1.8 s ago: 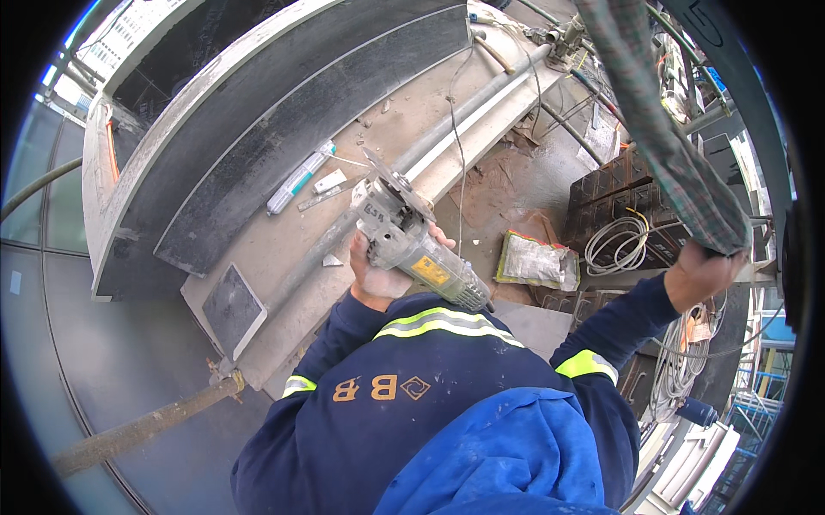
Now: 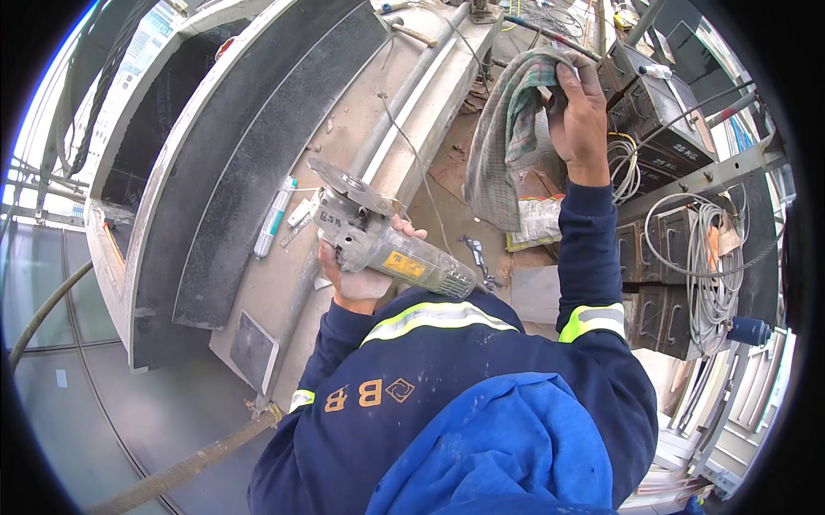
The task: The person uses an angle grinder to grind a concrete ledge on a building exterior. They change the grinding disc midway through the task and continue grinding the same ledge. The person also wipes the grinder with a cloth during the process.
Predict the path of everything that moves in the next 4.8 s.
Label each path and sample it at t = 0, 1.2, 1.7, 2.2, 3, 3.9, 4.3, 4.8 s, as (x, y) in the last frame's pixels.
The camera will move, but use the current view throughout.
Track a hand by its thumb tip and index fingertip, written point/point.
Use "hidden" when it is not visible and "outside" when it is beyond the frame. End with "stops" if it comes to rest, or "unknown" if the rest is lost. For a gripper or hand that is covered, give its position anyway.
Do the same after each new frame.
grey angle grinder: (391, 251) (398, 250) (392, 243) (390, 246) (420, 256) (393, 267) (392, 278) (385, 285)
plaid cloth: (509, 135) (316, 203) (357, 69) (441, 81) (313, 199) (302, 234) (295, 248) (293, 254)
worn grey cutting disc: (351, 187) hidden (371, 178) (371, 183) hidden hidden hidden hidden
left hand: (306, 250)/(374, 202) (337, 209)/(386, 171) (322, 232)/(390, 189) (324, 238)/(387, 193) (324, 221)/(381, 170) (319, 250)/(337, 204) (325, 261)/(326, 226) (320, 282)/(314, 247)
right hand: (561, 68)/(554, 56) (375, 161)/(363, 154) outside outside (316, 175)/(310, 135) (310, 216)/(289, 201) (304, 237)/(279, 219) (292, 240)/(276, 235)

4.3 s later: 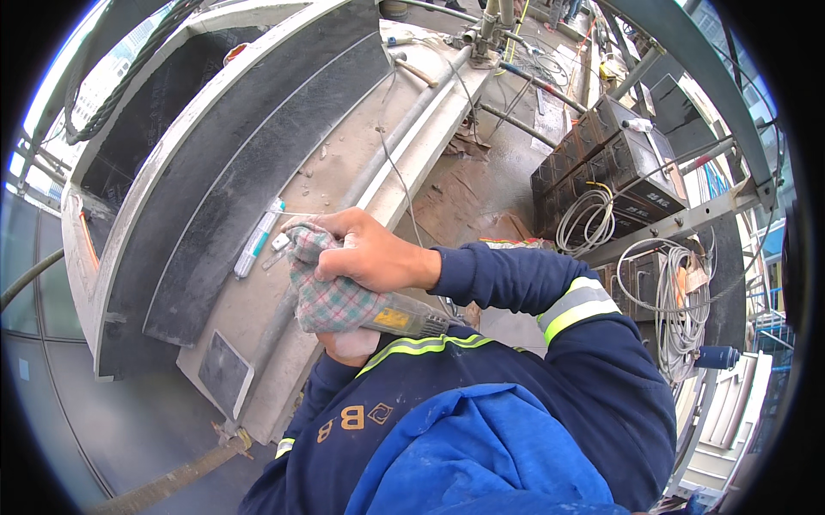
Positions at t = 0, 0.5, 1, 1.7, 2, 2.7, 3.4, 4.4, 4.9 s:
grey angle grinder: (391, 317) (381, 323) (362, 323) (349, 301) (358, 294) (374, 299) (366, 308) (346, 321) (326, 328)
plaid cloth: (326, 283) (315, 294) (297, 291) (352, 165) (724, 82) (640, 57) (662, 27) (656, 51) (656, 51)
worn grey cutting disc: hidden hidden hidden hidden (307, 247) (328, 250) (306, 260) (266, 298) (243, 308)
small metal lock nut: hidden hidden hidden hidden hidden hidden hidden (282, 276) (253, 302)
left hand: (327, 296)/(326, 259) (319, 316)/(311, 279) (303, 305)/(294, 266) (270, 302)/(320, 262) (282, 289)/(333, 254) (293, 292)/(348, 260) (286, 315)/(336, 267) (275, 328)/(318, 263) (250, 325)/(286, 262)
right hand: (323, 271)/(293, 249) (309, 272)/(290, 265) (306, 296)/(256, 254) (471, 2)/outside unknown

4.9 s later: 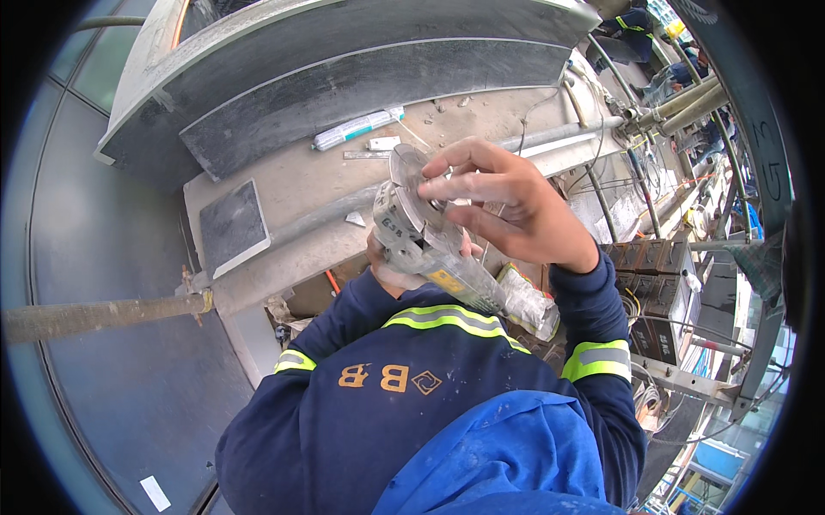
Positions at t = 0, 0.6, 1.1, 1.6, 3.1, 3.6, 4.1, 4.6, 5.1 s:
grey angle grinder: (438, 264) (417, 247) (396, 237) (382, 248) (324, 238) (337, 229) (450, 227) (373, 179) (357, 177)
worn grey cutting disc: (420, 193) (412, 184) (403, 179) (351, 183) (377, 172) (322, 179) stops
small metal lock nut: (436, 196) (403, 166) (375, 163) (358, 163) hidden hidden hidden hidden hidden
left hand: (355, 206)/(440, 176) (352, 215)/(429, 171) (333, 200)/(412, 163) (378, 179)/(397, 156) (291, 215)/(324, 203) (304, 199)/(330, 195) (410, 187)/(457, 209) (360, 204)/(374, 212) (327, 218)/(341, 224)
right hand: (452, 227)/(431, 193) (409, 200)/(403, 164) (394, 201)/(380, 166) (360, 202)/(342, 158) (389, 159)/(387, 162) (364, 208)/(362, 218) (434, 279)/(436, 258) (370, 201)/(380, 209) (369, 205)/(395, 211)

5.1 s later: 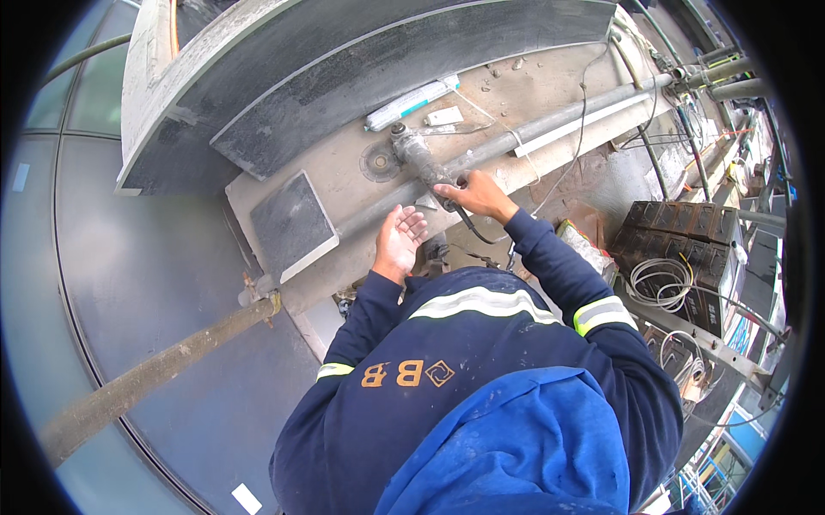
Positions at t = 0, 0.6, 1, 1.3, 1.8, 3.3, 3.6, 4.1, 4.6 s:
small metal lock nut: hidden (489, 203) (466, 179) hidden hidden hidden hidden hidden hidden
left hand: (396, 207)/(411, 211) (461, 242)/(464, 248) (451, 251)/(454, 259) (510, 271)/(504, 277) (576, 374)/(568, 370) (548, 475)/(544, 469) (557, 451)/(554, 446) (550, 441)/(549, 433) (540, 474)/(538, 467)
right hand: (441, 190)/(465, 191) (478, 209)/(481, 204) (514, 223)/(521, 217) (541, 316)/(549, 313) (536, 426)/(539, 429) (437, 476)/(435, 473) (436, 465)/(435, 462) (432, 472)/(431, 470) (433, 513)/(430, 510)

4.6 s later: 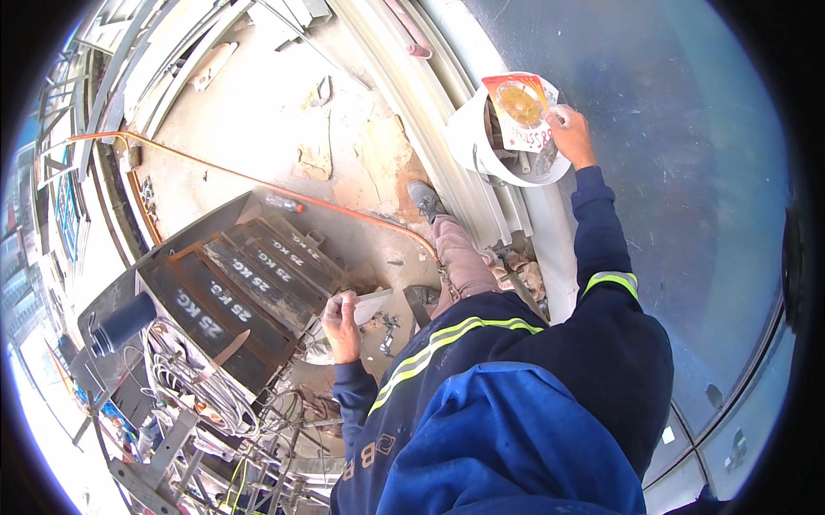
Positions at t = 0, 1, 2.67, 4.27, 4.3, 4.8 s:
gold cutting disc: (520, 103) (337, 318) hidden hidden hidden (337, 450)
red and white disc package: (520, 111) (345, 323) (308, 410) (317, 425) (317, 431) (334, 451)
left hand: (345, 297)/(352, 298) (298, 348)/(294, 327) (311, 419)/(316, 407) (302, 436)/(303, 410) (297, 433)/(297, 402) (292, 439)/(317, 428)
right hand: (545, 114)/(547, 115) (361, 282)/(355, 279) (311, 406)/(308, 400) (320, 426)/(331, 420) (324, 430)/(334, 425) (331, 452)/(346, 448)

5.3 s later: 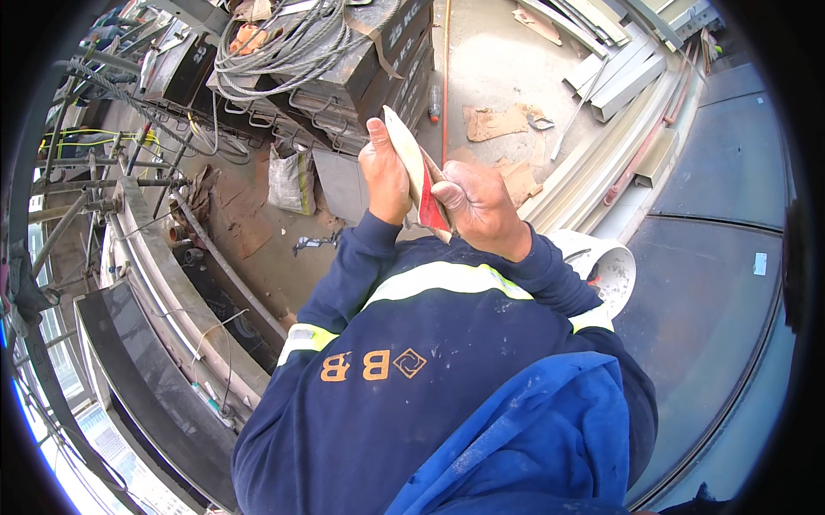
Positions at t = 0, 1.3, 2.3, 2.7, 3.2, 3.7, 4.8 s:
gold cutting disc: hidden hidden (412, 200) hidden hidden hidden (435, 150)
red and white disc package: (419, 178) (398, 182) (415, 194) (395, 179) (395, 179) (421, 173) (261, 187)
left hand: (368, 120)/(407, 142) (337, 139)/(377, 148) (354, 132)/(390, 161) (328, 135)/(374, 150) (332, 140)/(373, 150) (359, 140)/(385, 164) (267, 201)/(264, 204)
right hand: (430, 187)/(447, 192) (423, 188)/(425, 183) (433, 150)/(438, 153) (411, 185)/(420, 160) (427, 206)/(414, 187) (460, 175)/(456, 177) (457, 140)/(457, 149)

